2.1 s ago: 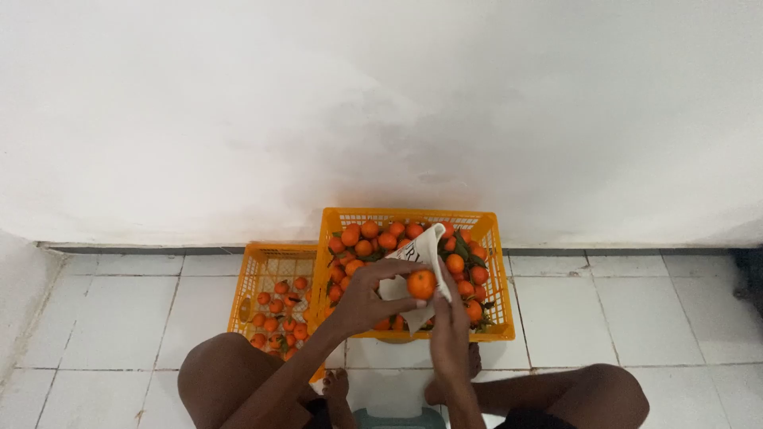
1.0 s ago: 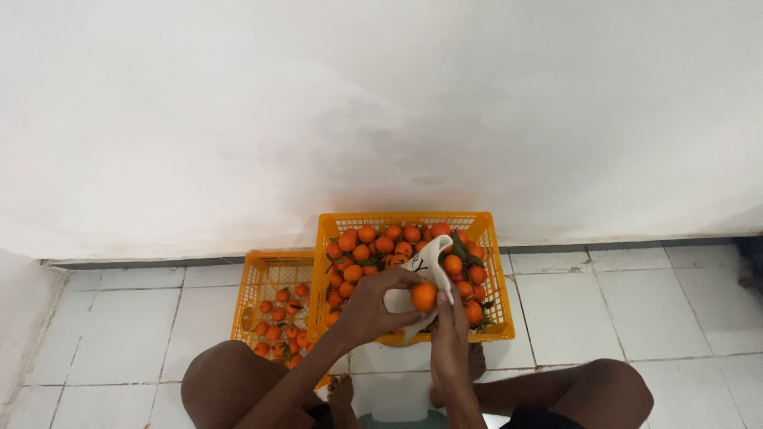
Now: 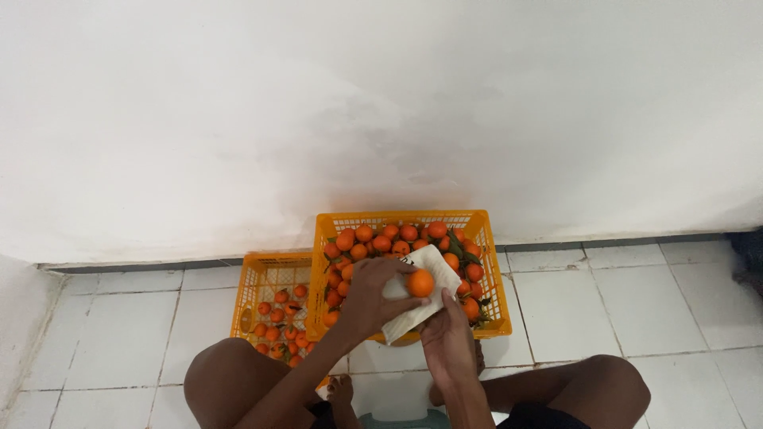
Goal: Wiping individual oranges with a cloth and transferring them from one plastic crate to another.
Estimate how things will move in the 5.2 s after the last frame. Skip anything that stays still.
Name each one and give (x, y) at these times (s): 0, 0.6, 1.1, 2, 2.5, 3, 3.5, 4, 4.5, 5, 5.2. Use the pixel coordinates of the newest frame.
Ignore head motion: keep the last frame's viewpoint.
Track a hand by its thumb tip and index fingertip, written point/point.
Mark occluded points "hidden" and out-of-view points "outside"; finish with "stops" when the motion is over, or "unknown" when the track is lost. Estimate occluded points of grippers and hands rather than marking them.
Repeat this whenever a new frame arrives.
white printed cloth: (434, 276) (426, 297) (435, 288) (432, 261) (425, 274) (432, 272) (427, 273) (416, 282) (415, 279) (422, 276) (425, 278)
orange: (420, 284) (427, 280) (428, 274) (416, 267) (410, 280) (421, 289) (422, 299) (418, 300) (415, 296) (414, 295) (408, 287)
left hand: (424, 307)/(414, 275) (424, 304)/(430, 273) (428, 294)/(421, 260) (424, 286)/(411, 252) (417, 297)/(404, 266) (430, 308)/(414, 271) (428, 316)/(419, 283) (421, 320)/(415, 287) (421, 314)/(411, 284) (424, 312)/(407, 284) (420, 307)/(402, 274)
right hand: (447, 292)/(428, 280) (446, 293)/(432, 279) (444, 295)/(442, 288) (431, 298)/(432, 270) (432, 304)/(423, 279) (443, 302)/(432, 276) (439, 303)/(428, 280) (437, 296)/(427, 284) (436, 300)/(422, 290) (435, 303)/(426, 302) (426, 319)/(424, 288)

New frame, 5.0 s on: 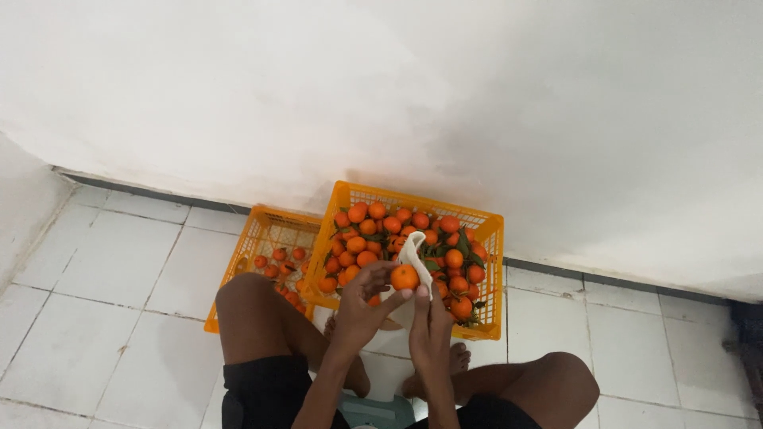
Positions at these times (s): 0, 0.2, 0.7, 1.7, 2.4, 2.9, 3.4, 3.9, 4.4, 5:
white printed cloth: (416, 262) (418, 265) (423, 272) (407, 264) (427, 267) (423, 268) (423, 264) (424, 266) (411, 268) (408, 279)
orange: (404, 278) (400, 270) (405, 273) (411, 283) (418, 282) (413, 292) (409, 282) (413, 289) (403, 298) (395, 283)
left hand: (409, 296)/(399, 266) (406, 291)/(396, 256) (411, 295)/(397, 258) (415, 307)/(407, 269) (422, 305)/(411, 268) (416, 313)/(417, 277) (412, 304)/(405, 267) (415, 312)/(414, 271) (402, 320)/(404, 283) (391, 296)/(384, 259)
right hand: (422, 290)/(413, 289) (410, 304)/(415, 275) (425, 300)/(415, 282) (440, 292)/(422, 281) (444, 296)/(429, 283) (431, 297)/(428, 271) (424, 300)/(423, 270) (431, 298)/(427, 275) (416, 302)/(416, 276) (420, 301)/(412, 280)

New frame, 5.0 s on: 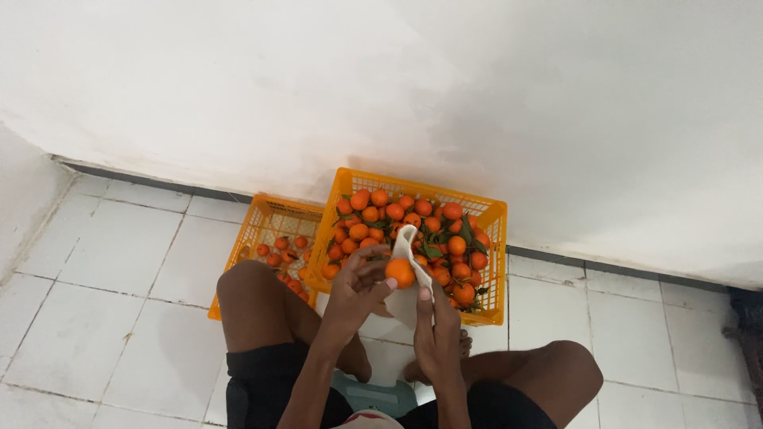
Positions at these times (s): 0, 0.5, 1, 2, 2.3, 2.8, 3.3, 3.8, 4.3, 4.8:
white printed cloth: (412, 269) (409, 285) (410, 289) (422, 273) (420, 257) (421, 258) (419, 258) (419, 257) (430, 258) (413, 284)
orange: (399, 273) (395, 270) (402, 263) (409, 265) (413, 282) (413, 282) (414, 285) (420, 285) (419, 276) (419, 269)
left hand: (395, 286)/(388, 249) (383, 271)/(391, 260) (389, 268)/(393, 252) (412, 288)/(404, 250) (416, 305)/(409, 271) (417, 303)/(411, 271) (417, 308)/(412, 274) (423, 309)/(413, 279) (421, 299)/(417, 261) (423, 291)/(411, 256)
right hand: (425, 291)/(416, 270) (418, 297)/(411, 282) (430, 292)/(416, 280) (440, 291)/(422, 287) (437, 288)/(418, 294) (430, 288)/(423, 278) (434, 283)/(421, 271) (442, 282)/(421, 280) (438, 291)/(431, 264) (436, 293)/(423, 273)

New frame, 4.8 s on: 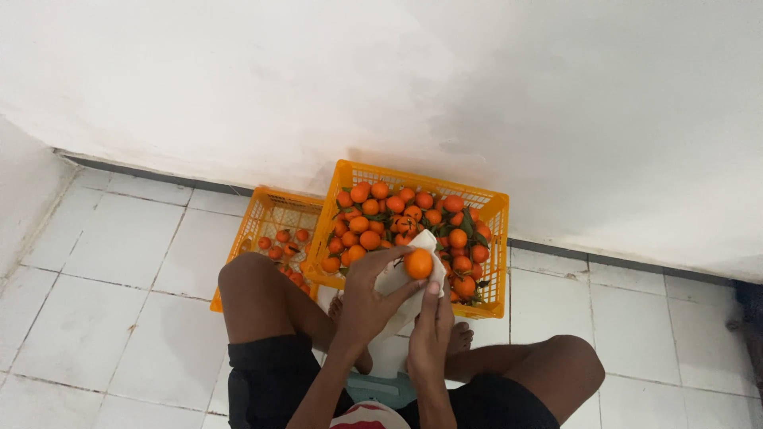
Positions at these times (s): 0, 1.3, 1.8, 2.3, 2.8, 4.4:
white printed cloth: (412, 279) (415, 305) (431, 252) (422, 255) (404, 254) (399, 290)
orange: (418, 263) (425, 268) (426, 278) (421, 283) (405, 280) (328, 222)
left hand: (422, 285)/(410, 251) (431, 289)/(421, 255) (428, 301)/(425, 263) (422, 305)/(420, 266) (405, 301)/(407, 266) (335, 242)/(314, 217)
right hand: (436, 288)/(423, 267) (449, 289)/(428, 280) (443, 279)/(437, 255) (440, 281)/(429, 257) (422, 281)/(409, 260) (438, 297)/(422, 297)

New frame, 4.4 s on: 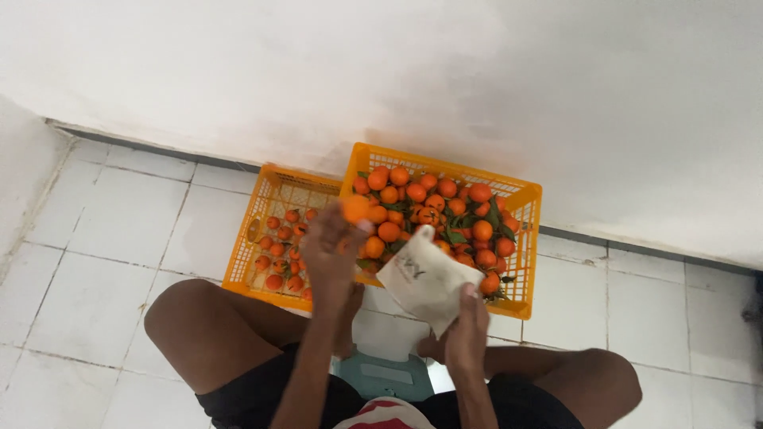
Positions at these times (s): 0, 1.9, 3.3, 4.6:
white printed cloth: (428, 281) (439, 293) (509, 303) (477, 298)
orange: (355, 210) (298, 243) hidden hidden
left hand: (363, 232)/(340, 204) (306, 265)/(302, 255) (451, 200)/(456, 187) (468, 192)/(440, 200)
right hand: (472, 291)/(452, 287) (484, 293)/(480, 282) (548, 299)/(528, 284) (512, 291)/(492, 282)

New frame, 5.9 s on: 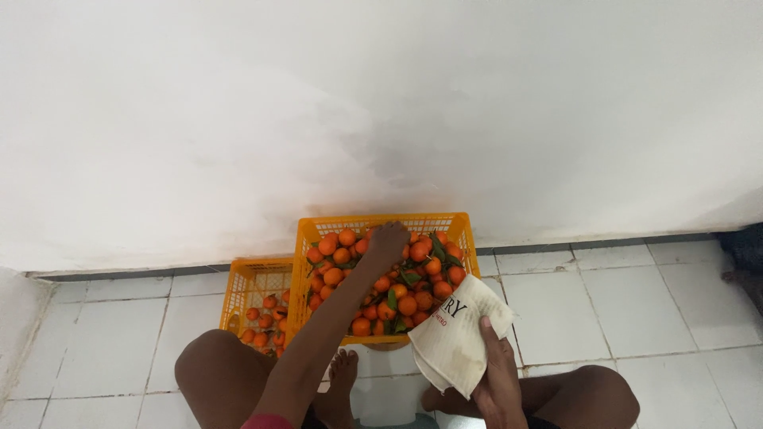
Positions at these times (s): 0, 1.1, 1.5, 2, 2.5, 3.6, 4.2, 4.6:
white printed cloth: (459, 336) (443, 331) (420, 305) (391, 301) (412, 304) (412, 306) stops
orange with green leaves: hidden (398, 233) (381, 268) (377, 293) (398, 303) (394, 314) (390, 320) (388, 313)
left hand: (397, 251)/(401, 242) (403, 223)/(389, 238) (374, 277)/(376, 256) (377, 303)/(380, 280) (399, 313)/(395, 283) (397, 326)/(395, 300) (397, 333)/(393, 304) (393, 327)/(386, 297)
right hand: (484, 322)/(470, 317) (471, 316)/(458, 314) (436, 306)/(431, 304) (397, 331)/(396, 288) (422, 337)/(418, 288) (425, 350)/(414, 300) (430, 354)/(408, 303) (424, 350)/(407, 299)

